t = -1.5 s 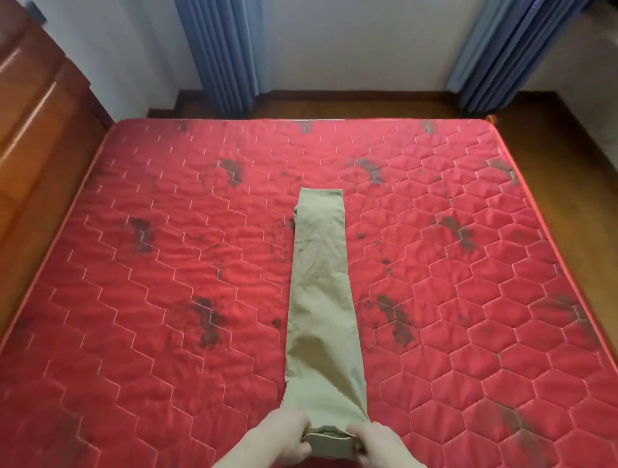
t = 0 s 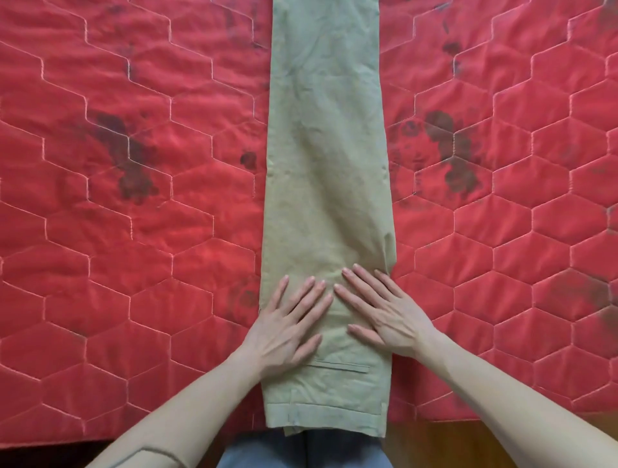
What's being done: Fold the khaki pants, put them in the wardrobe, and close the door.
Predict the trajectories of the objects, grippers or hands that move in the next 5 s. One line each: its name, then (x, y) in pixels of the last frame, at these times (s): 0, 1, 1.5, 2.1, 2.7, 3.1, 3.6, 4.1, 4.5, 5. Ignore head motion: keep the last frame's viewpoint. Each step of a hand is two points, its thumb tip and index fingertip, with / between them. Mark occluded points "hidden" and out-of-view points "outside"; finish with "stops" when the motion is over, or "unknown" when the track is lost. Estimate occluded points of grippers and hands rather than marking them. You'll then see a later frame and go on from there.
khaki pants: (326, 217) (328, 221) (327, 181) (325, 177) (325, 166) (327, 157) (328, 148) (325, 168) stops
left hand: (318, 333)/(326, 291) (288, 361)/(298, 320) (284, 270)/(280, 289) (316, 292)/(305, 247) (301, 331)/(316, 266) (308, 327)/(320, 271) (302, 288)/(309, 278) (270, 188)/(281, 194) (277, 194)/(270, 193) (318, 255)/(306, 192)
right hand: (350, 321)/(342, 283) (373, 344)/(360, 327) (371, 270)/(375, 285) (337, 278)/(348, 239) (334, 281)/(348, 239) (383, 328)/(352, 269) (401, 298)/(400, 285) (372, 208)/(385, 196) (371, 200)/(400, 179) (339, 222)/(361, 179)

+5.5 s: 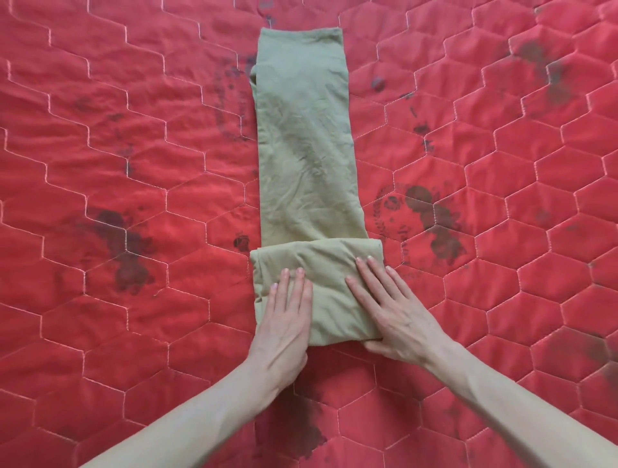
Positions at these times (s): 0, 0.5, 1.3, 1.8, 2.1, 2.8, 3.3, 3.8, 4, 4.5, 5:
khaki pants: (314, 241) (307, 250) (304, 219) (304, 218) (306, 233) (294, 215) (292, 204) (294, 211) (291, 215) (275, 219) (281, 260)
left hand: (288, 340)/(298, 290) (275, 312)/(296, 317) (260, 234)/(232, 205) (278, 304)/(294, 231) (282, 303)/(295, 251) (256, 216)/(232, 201) (273, 244)/(243, 196) (259, 262)/(254, 217) (252, 254)/(238, 221) (221, 189)/(211, 209) (223, 222)/(220, 255)
right hand: (367, 347)/(352, 275) (375, 325)/(375, 289) (348, 209)/(373, 179) (317, 263)/(331, 211) (347, 289)/(333, 246) (325, 237)/(352, 198) (321, 226)/(345, 183) (334, 250)/(330, 200) (335, 241)/(338, 205) (323, 233)/(336, 162) (321, 236)/(328, 216)

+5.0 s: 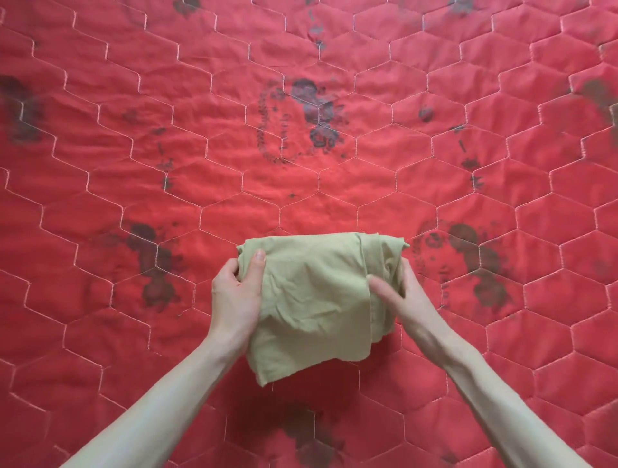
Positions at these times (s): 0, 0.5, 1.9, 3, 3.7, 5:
left hand: (260, 250)/(253, 284) (280, 303)/(243, 239) unknown
right hand: (368, 280)/(371, 253) (369, 272)/(404, 226) unknown

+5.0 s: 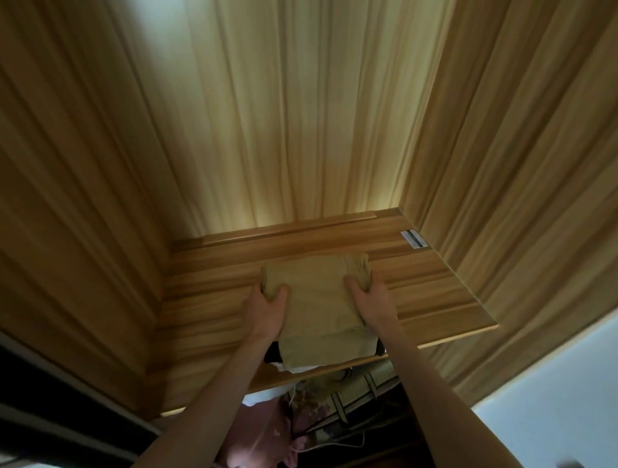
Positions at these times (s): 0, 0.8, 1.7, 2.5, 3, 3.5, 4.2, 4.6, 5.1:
khaki pants: (319, 307) (314, 307) (288, 346) (288, 346) (288, 346) (288, 346) (288, 346) hidden hidden
sliding wardrobe door: outside outside outside outside outside outside outside (76, 257) (152, 243)
left hand: (286, 281)/(272, 280) (301, 307)/(289, 283) outside/(73, 457) unknown
right hand: (347, 274)/(360, 275) (329, 303)/(339, 279) outside/(232, 437) unknown

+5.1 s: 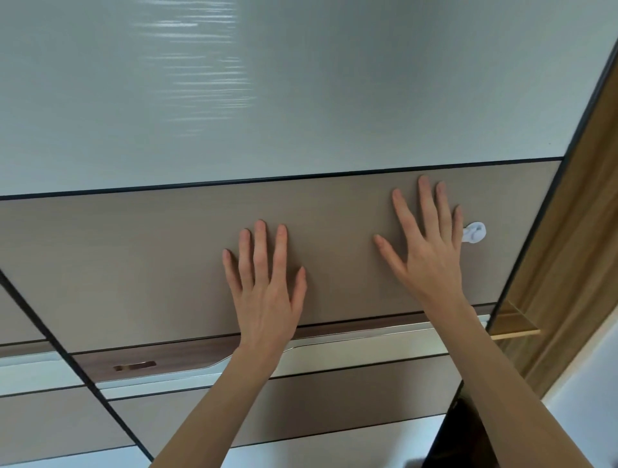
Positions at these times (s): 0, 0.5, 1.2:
sliding wardrobe door: (280, 241) (336, 241) (381, 235)
left hand: (294, 265)/(272, 230) (354, 267)/(343, 229) (368, 272)/(363, 236)
right hand: (381, 231)/(404, 190) (408, 236)/(433, 196) (460, 235)/(490, 196)

